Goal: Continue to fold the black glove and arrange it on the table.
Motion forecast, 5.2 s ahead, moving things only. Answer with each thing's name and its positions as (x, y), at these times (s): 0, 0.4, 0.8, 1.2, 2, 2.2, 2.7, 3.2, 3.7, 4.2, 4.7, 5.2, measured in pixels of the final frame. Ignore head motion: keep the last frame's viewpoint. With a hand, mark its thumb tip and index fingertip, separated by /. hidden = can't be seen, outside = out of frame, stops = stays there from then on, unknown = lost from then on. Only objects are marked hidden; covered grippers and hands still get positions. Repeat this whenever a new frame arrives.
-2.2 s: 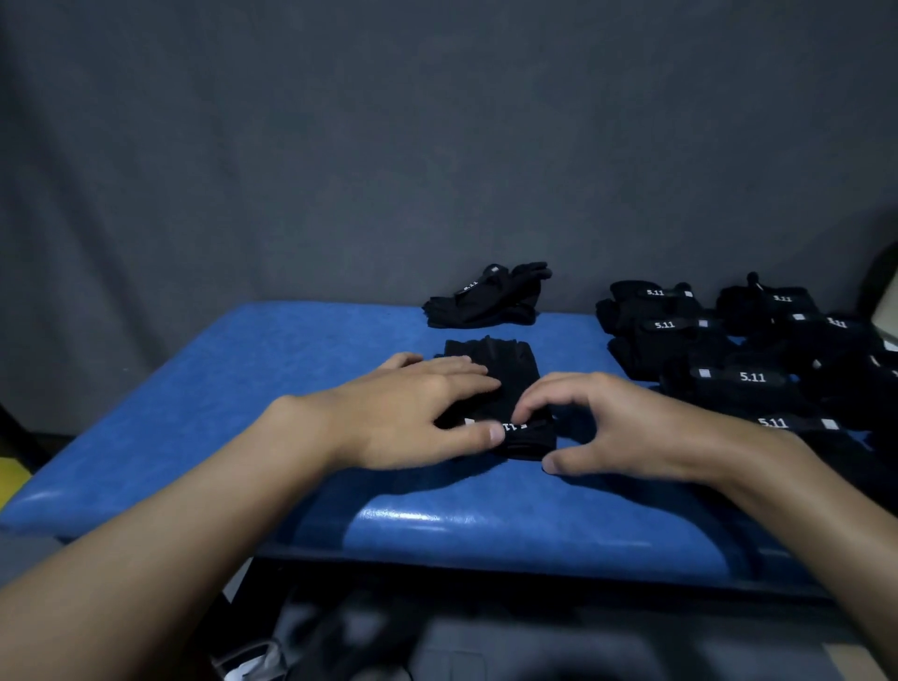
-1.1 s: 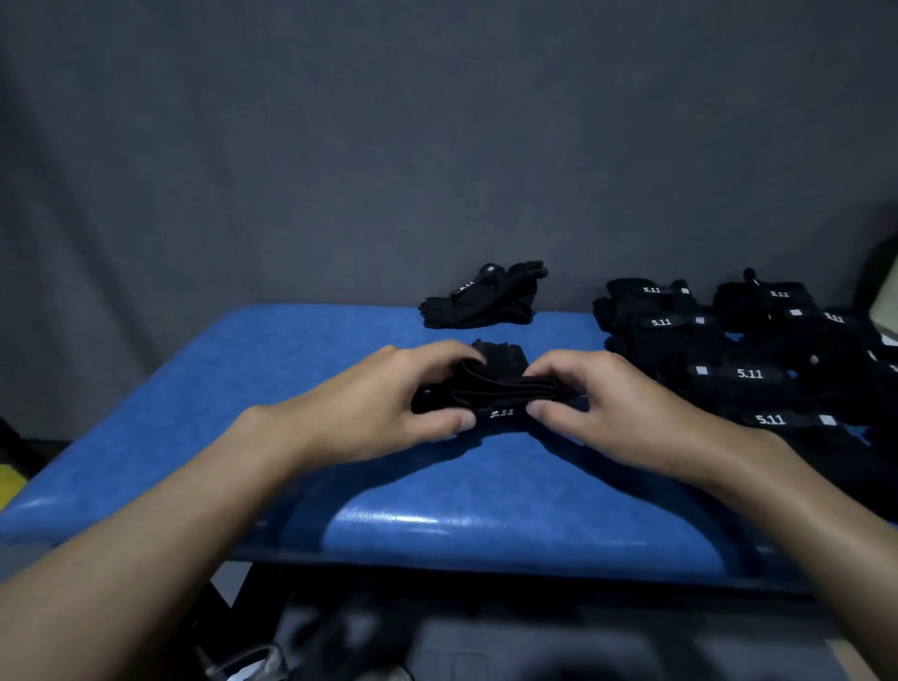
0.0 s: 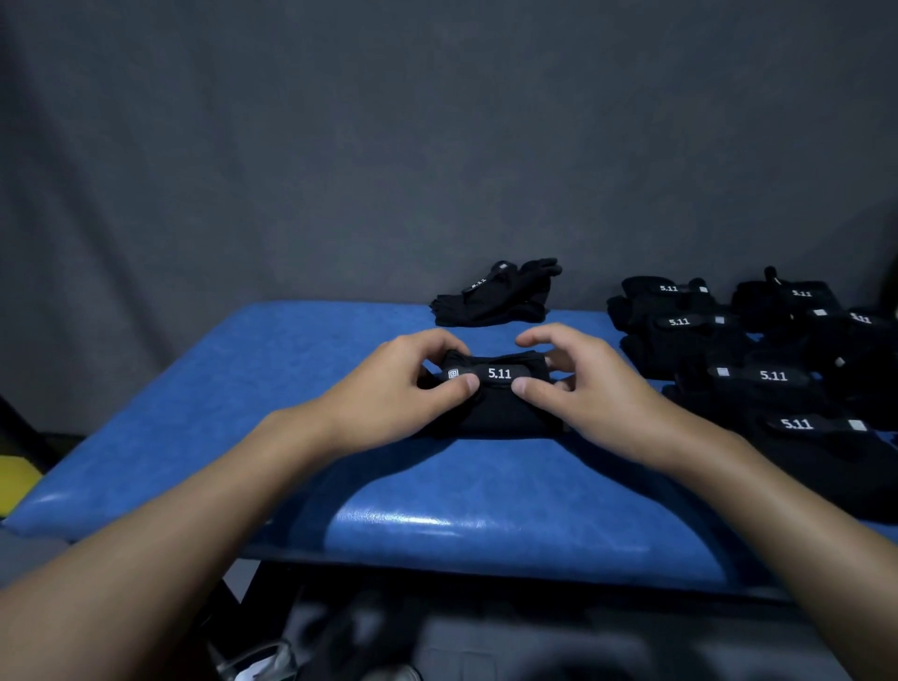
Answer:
black 5.11 glove pair: (497, 395) (490, 388) (489, 396) (490, 399) (487, 397) (499, 391) (550, 363) (554, 355) stops
black fingerless glove: (497, 284) (497, 284) (497, 284) (497, 284) (497, 284) (497, 284) (497, 284) (506, 280) (462, 286) (505, 294) (480, 295) (478, 296)
black fingerless glove: (497, 310) (497, 310) (497, 310) (497, 310) (497, 310) (497, 310) (497, 310) (524, 303) (495, 300) (519, 302) (512, 299) (511, 299)
left hand: (473, 374)/(471, 366) (470, 363)/(465, 353) (469, 392)/(473, 369) (470, 400)/(470, 375) (471, 405)/(476, 384) (482, 402)/(494, 377) (539, 372)/(541, 336) (503, 307)/(507, 306) (444, 288)/(445, 312) (498, 294)/(512, 282) (495, 300)/(489, 334) (486, 303)/(491, 326)
right hand: (512, 380)/(512, 342) (505, 380)/(499, 329) (499, 395)/(490, 348) (497, 413)/(481, 367) (496, 414)/(485, 372) (509, 406)/(499, 365) (555, 377)/(537, 329) (563, 367)/(548, 325) (561, 358)/(546, 318) stops

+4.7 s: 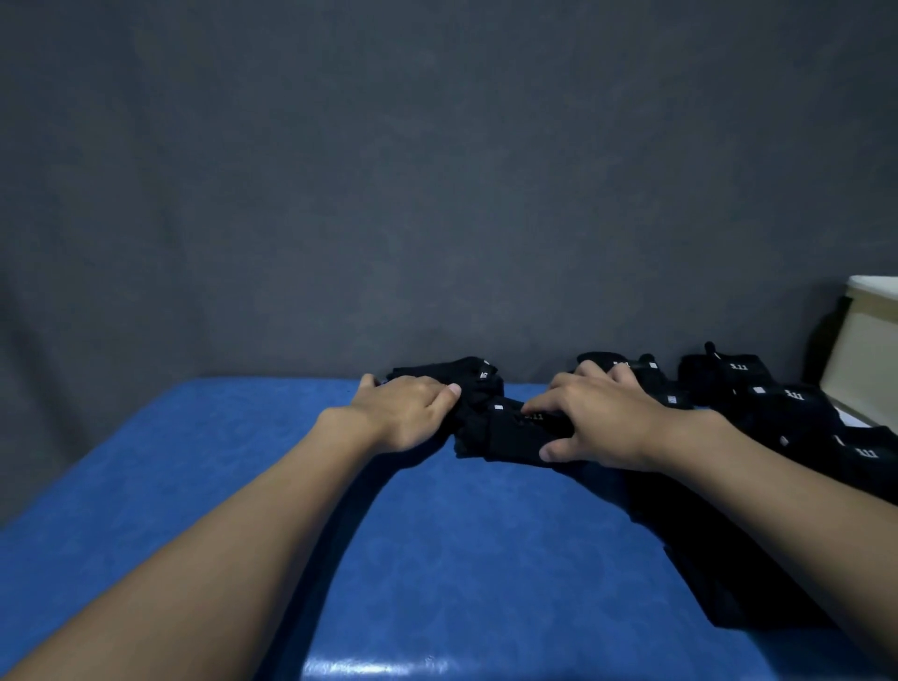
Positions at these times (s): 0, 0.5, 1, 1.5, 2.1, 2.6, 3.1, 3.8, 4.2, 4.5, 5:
black 5.11 glove pair: (516, 433) (515, 433) (515, 433) (506, 424) (518, 397) (515, 389) stops
black fingerless glove: (438, 374) (437, 374) (429, 376) (370, 382) (294, 422) (294, 422) (294, 422) (294, 422) (345, 380) (327, 412) (333, 416)
black fingerless glove: (471, 382) (470, 383) (449, 394) (390, 386) (356, 381) stops
left hand: (453, 381)/(448, 413) (444, 384)/(450, 405) (416, 388)/(418, 400) (387, 378)/(384, 370) (498, 395)/(502, 376) (499, 394)/(495, 368) (500, 395)/(497, 371) (487, 371)/(488, 360) (355, 375)/(371, 365) (286, 417)/(286, 431) (296, 430)/(310, 413)
right hand: (527, 442)/(511, 400) (527, 441)/(511, 402) (525, 441)/(511, 401) (514, 434)/(500, 393) (523, 411)/(524, 375) (527, 403)/(529, 365) (530, 395)/(534, 364) (526, 390)/(529, 358) (437, 411)/(434, 378) (354, 447)/(348, 418) (368, 446)/(365, 417)

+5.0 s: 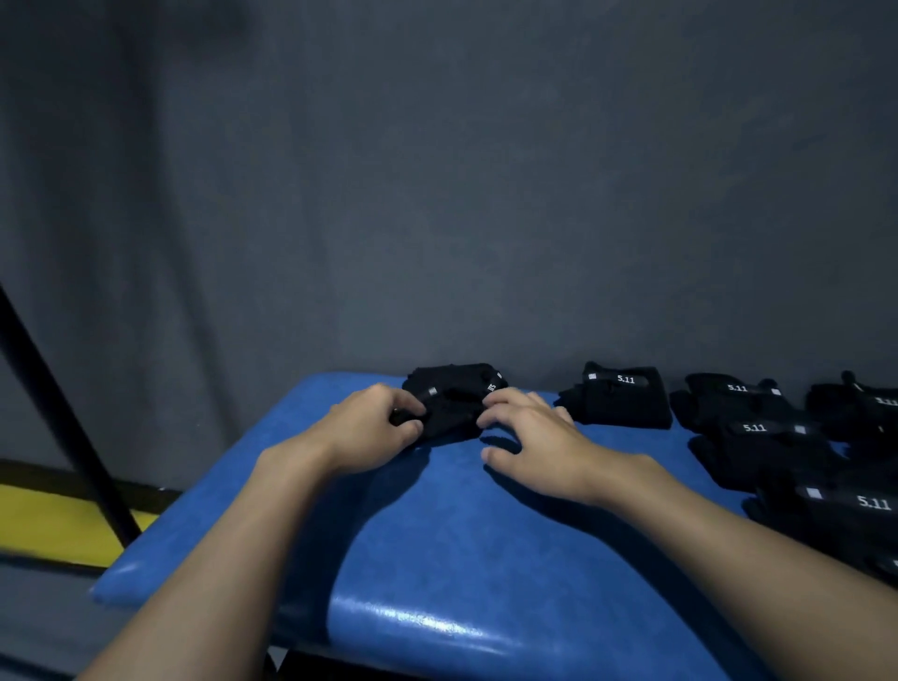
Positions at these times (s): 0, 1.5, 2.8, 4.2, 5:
black fingerless glove: (442, 414) (524, 501) (521, 502) (531, 538) (531, 538)
black fingerless glove: (463, 381) (463, 381) (463, 381) (463, 410) (488, 376)
left hand: (418, 422)/(427, 409) (511, 482)/(511, 455) (477, 431)/(473, 409) (425, 422)/(431, 407) (452, 354)/(452, 321)
right hand: (479, 443)/(475, 417) (577, 481)/(554, 463) (544, 530)/(538, 466) (479, 387)/(470, 386) (538, 375)/(523, 354)

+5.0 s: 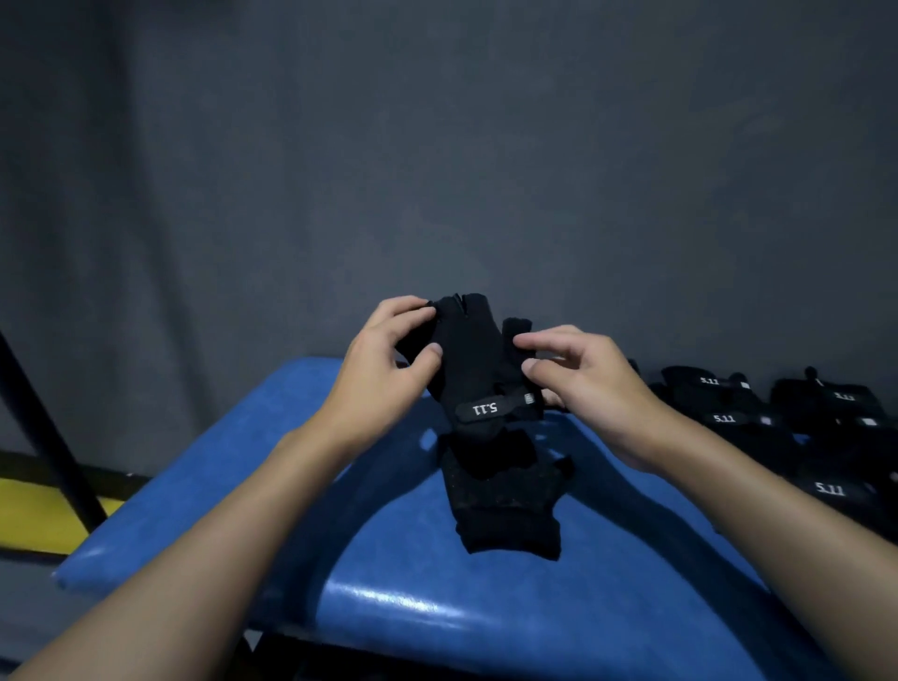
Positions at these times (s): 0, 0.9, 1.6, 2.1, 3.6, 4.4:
black fingerless glove: (505, 498) (505, 498) (505, 498) (505, 498) (507, 532) (511, 529)
black fingerless glove: (473, 362) (530, 482) (518, 482) (519, 483) (510, 484) (512, 480)
left hand: (437, 340)/(438, 306) (520, 472)/(522, 426) (514, 498)/(500, 438) (517, 499)/(496, 438) (498, 473)/(500, 439) (493, 489)/(504, 443)
right hand: (522, 362)/(508, 342) (576, 447)/(559, 427) (563, 461)/(557, 435) (556, 451)/(549, 439) (520, 503)/(514, 457) (542, 565)/(516, 501)

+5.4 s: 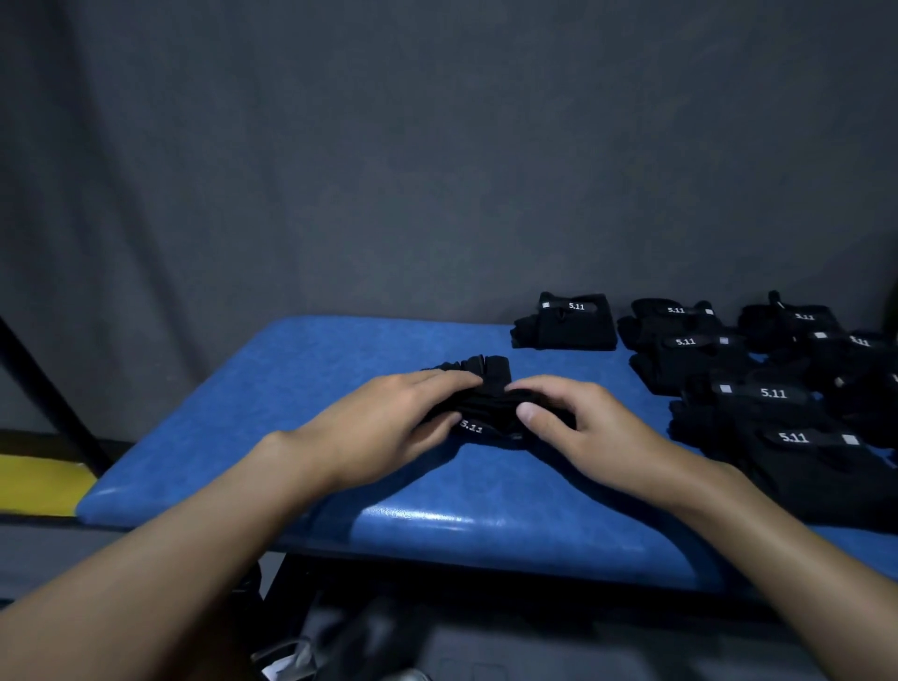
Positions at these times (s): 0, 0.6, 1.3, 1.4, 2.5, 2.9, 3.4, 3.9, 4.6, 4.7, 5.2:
black fingerless glove: (484, 420) (480, 403) (475, 391) (477, 392) (485, 395) (552, 381) (581, 367) (580, 368) (582, 367) (586, 365) (591, 372)
black fingerless glove: (484, 389) (481, 378) (476, 373) (478, 375) (485, 380) (552, 368) (582, 356) (581, 358) (583, 357) (587, 355) (608, 365)
left hand: (457, 416)/(481, 378) (458, 402)/(460, 363) (452, 376)/(450, 345) (456, 385)/(456, 362) (468, 402)/(453, 375) (535, 384)/(519, 363) (571, 364)/(552, 340) (569, 365)/(548, 346) (570, 362)/(551, 344) (577, 356)/(557, 336) (606, 355)/(589, 334)
right hand: (515, 410)/(498, 395) (502, 389)/(495, 380) (491, 398)/(487, 358) (489, 399)/(486, 362) (497, 408)/(497, 370) (564, 395)/(563, 361) (590, 369)/(592, 336) (586, 373)/(582, 341) (588, 373)/(587, 333) (591, 371)/(590, 331) (625, 355)/(612, 311)

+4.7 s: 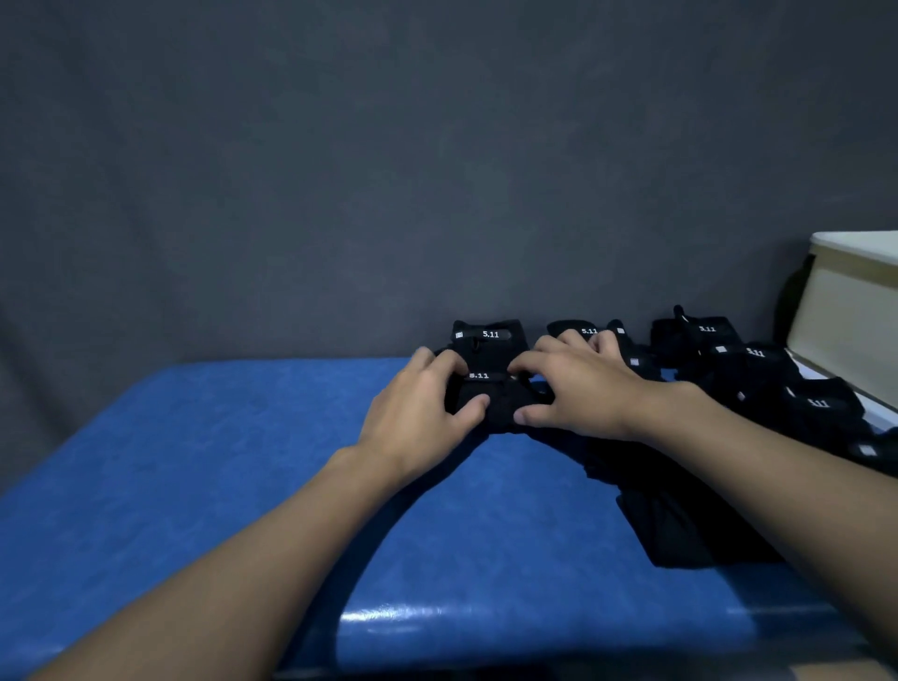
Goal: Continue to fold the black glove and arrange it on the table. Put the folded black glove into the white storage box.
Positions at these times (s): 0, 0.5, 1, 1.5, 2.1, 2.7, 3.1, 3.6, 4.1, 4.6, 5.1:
black fingerless glove: (498, 390) (516, 404) (516, 404) (516, 404) (516, 404) (516, 404) hidden hidden hidden hidden hidden
folded black 5.11 glove pair: (877, 452) (877, 452) (877, 452) (884, 480) outside outside outside outside outside (869, 349) (849, 360)
left hand: (487, 393)/(467, 371) (513, 393)/(496, 370) (882, 445)/(832, 435) outside/(894, 455) outside outside outside outside outside outside outside
right hand: (504, 407)/(503, 362) (534, 390)/(519, 342) (855, 422)/(812, 373) outside outside outside outside outside outside (897, 318)/(884, 301) (895, 359)/(845, 331)

